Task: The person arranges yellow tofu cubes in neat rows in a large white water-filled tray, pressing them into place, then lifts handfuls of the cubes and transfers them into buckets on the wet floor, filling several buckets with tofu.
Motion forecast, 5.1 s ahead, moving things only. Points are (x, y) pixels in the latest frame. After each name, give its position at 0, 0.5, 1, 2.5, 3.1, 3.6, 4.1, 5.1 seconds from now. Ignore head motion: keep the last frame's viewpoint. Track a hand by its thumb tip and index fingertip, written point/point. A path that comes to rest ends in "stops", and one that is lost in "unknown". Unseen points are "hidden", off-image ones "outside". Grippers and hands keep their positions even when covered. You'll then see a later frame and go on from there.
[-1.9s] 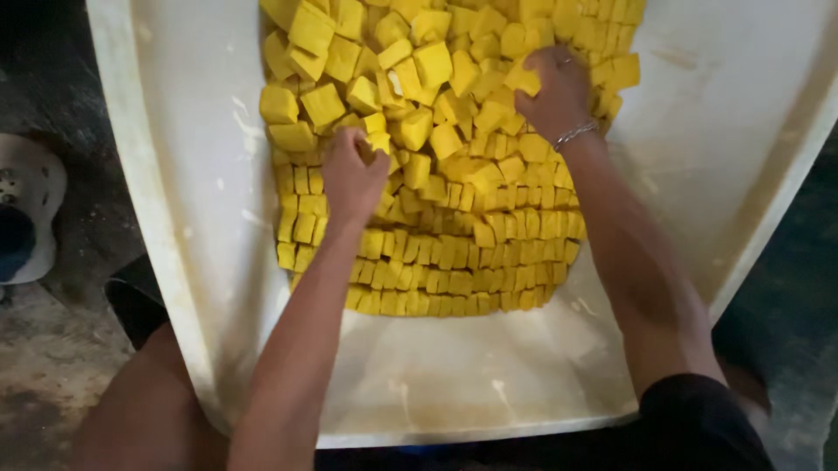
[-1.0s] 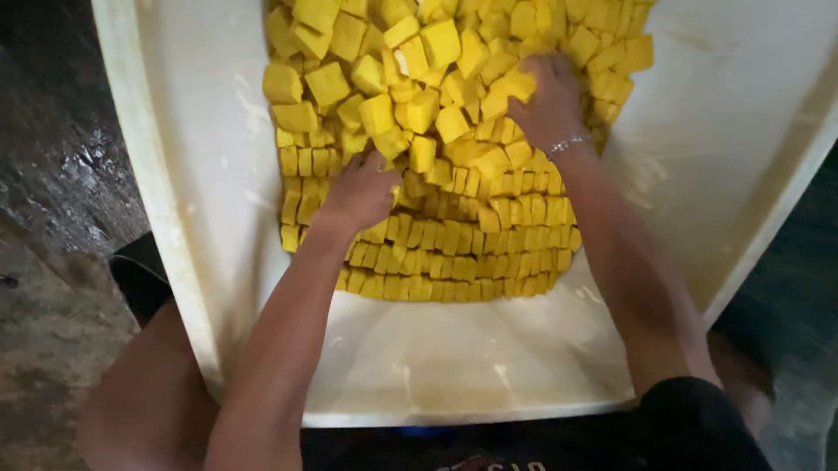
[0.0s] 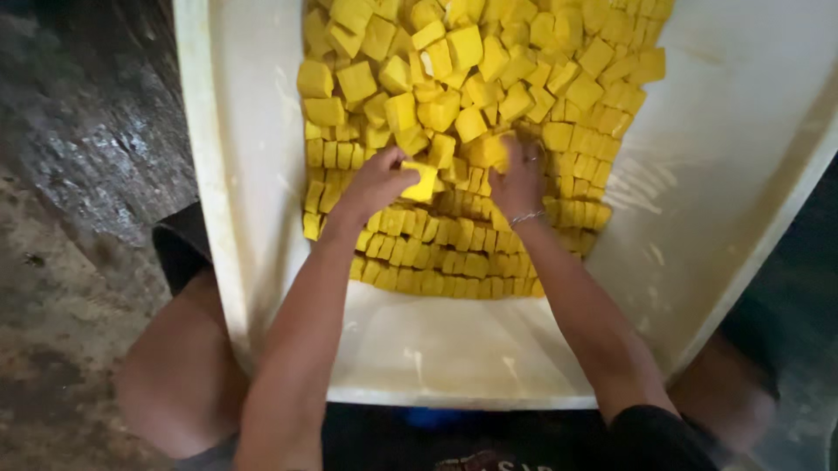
stack of yellow tofu cubes: (490, 152) (516, 184) (554, 181) (516, 181) (454, 207) (462, 208) (477, 218) (477, 218)
yellow tofu cube: (419, 182) (465, 172) hidden hidden hidden hidden hidden hidden
yellow tofu cube: hidden hidden hidden (405, 168) (407, 149) hidden hidden hidden
left hand: (415, 178)/(410, 167) (442, 148)/(470, 139) (495, 158)/(506, 152) (417, 207)/(443, 177) (409, 164)/(398, 130) (454, 201)/(460, 184) (442, 222)/(439, 210) (258, 106)/(241, 46)
right hand: (491, 170)/(510, 137) (484, 192)/(528, 150) (524, 191)/(579, 149) (494, 203)/(531, 149) (471, 218)/(441, 198) (472, 204)/(463, 190) (532, 183)/(519, 161) (532, 154)/(543, 132)

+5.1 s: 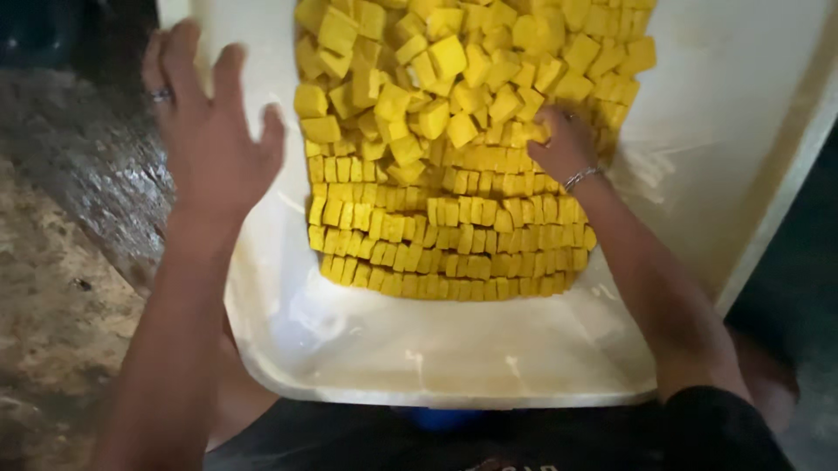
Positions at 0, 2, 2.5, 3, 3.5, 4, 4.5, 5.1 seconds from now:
handful of yellow tofu cubes: (534, 132) (427, 141) (403, 146) (411, 181) hidden hidden hidden hidden
stack of yellow tofu cubes: hidden hidden hidden hidden hidden (478, 65) (437, 83) hidden
left hand: (251, 118)/(229, 65) (302, 80)/(281, 67) unknown
right hand: (529, 147)/(539, 125) (417, 168)/(425, 126) (411, 172)/(402, 126) (428, 207)/(413, 188) (438, 171)/(443, 170) (473, 70)/(491, 68) (428, 105)/(434, 70) (394, 97)/(364, 73)

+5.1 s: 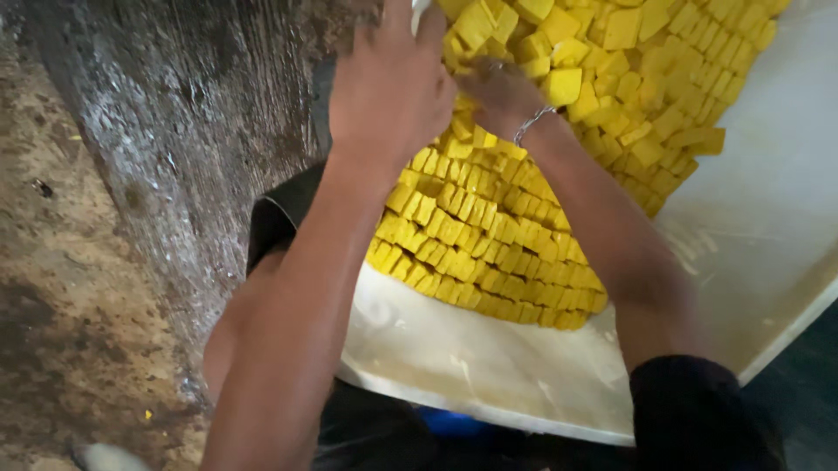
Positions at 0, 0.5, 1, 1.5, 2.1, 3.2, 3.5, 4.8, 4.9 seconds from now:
stack of yellow tofu cubes: hidden hidden hidden hidden (535, 146) (553, 163) (557, 167) (420, 173) hidden
left hand: (436, 72)/(426, 24) (438, 79)/(428, 26) (438, 78)/(430, 13) (445, 72)/(430, 35) (493, 146)/(490, 129) (524, 160)/(515, 161) (488, 129)/(466, 111) (466, 81)/(452, 71) (460, 99)/(445, 95)
right hand: (477, 107)/(459, 75) (472, 49)/outside (474, 44)/(502, 22) unknown

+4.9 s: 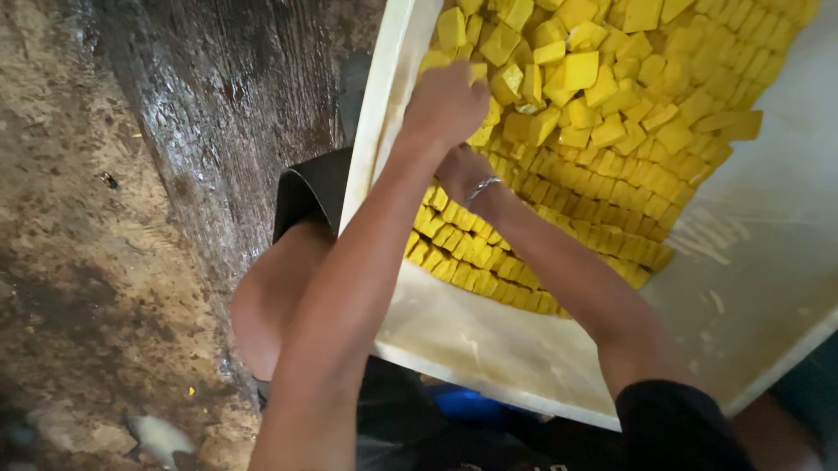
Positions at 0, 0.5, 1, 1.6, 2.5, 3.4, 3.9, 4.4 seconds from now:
handful of yellow tofu cubes: hidden hidden hidden (556, 87) (536, 24) (633, 38) hidden hidden
yellow tofu cube: hidden hidden hidden hidden hidden hidden (483, 126) (507, 134)
left hand: (477, 86)/(464, 83) (433, 158)/(425, 165) (424, 111)/(423, 101) (429, 130)/(433, 119) (445, 123)/(433, 99) (474, 108)/(482, 83) (475, 126)/(474, 101) (514, 129)/(513, 115)
right hand: (435, 175)/(435, 156) (436, 178)/(438, 174) (540, 155)/(542, 135) (565, 107)/(567, 68) (528, 52)/(549, 14) (631, 36)/(642, 21) unknown

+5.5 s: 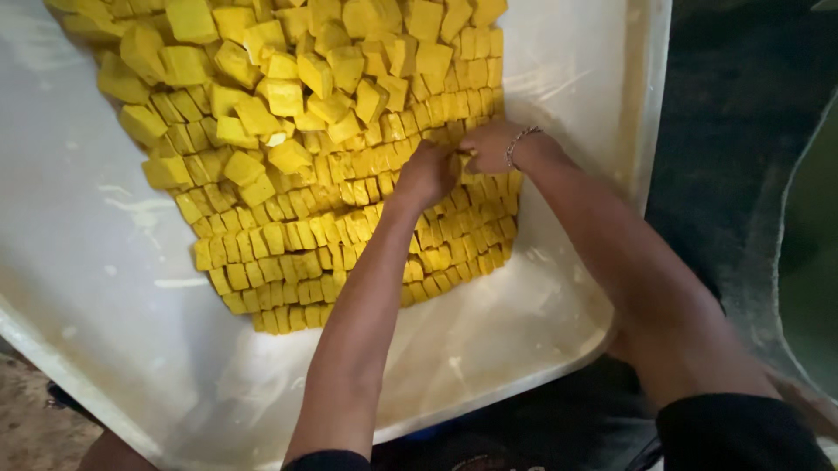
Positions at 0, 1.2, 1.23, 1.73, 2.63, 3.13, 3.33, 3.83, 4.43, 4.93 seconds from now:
stack of yellow tofu cubes: hidden (429, 10) outside outside (212, 4) (313, 67) (352, 92) (396, 172) hidden hidden
left hand: (459, 164)/(463, 149) (19, 191)/outside (20, 190)/outside (27, 182)/outside (48, 158)/outside (45, 158)/(6, 165) (30, 160)/outside (31, 149)/outside (45, 149)/outside (45, 144)/outside
right hand: (467, 170)/(470, 158) (427, 20)/outside (425, 14)/outside outside (242, 35)/outside unknown

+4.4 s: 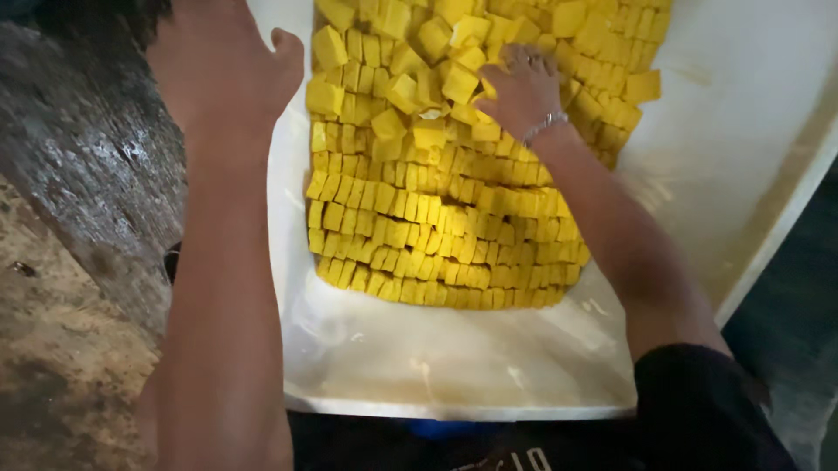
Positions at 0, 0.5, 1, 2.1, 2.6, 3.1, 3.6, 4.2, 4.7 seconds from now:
stack of yellow tofu cubes: hidden (540, 48) (515, 85) (478, 73) (452, 73) (462, 101) (455, 159) (456, 187) (454, 194)
left hand: (270, 35)/(225, 12) (274, 31)/(227, 24) (274, 34)/outside (280, 31)/(235, 15) (280, 29)/(249, 42) (276, 27)/(257, 37) unknown
right hand: (486, 106)/(490, 79) (545, 56)/(558, 33) (509, 101)/(522, 78) (479, 100)/(492, 67) (459, 99)/(453, 61) (463, 134)/(464, 91) (476, 188)/(464, 145) (461, 199)/(460, 185) (469, 173)/(468, 170)

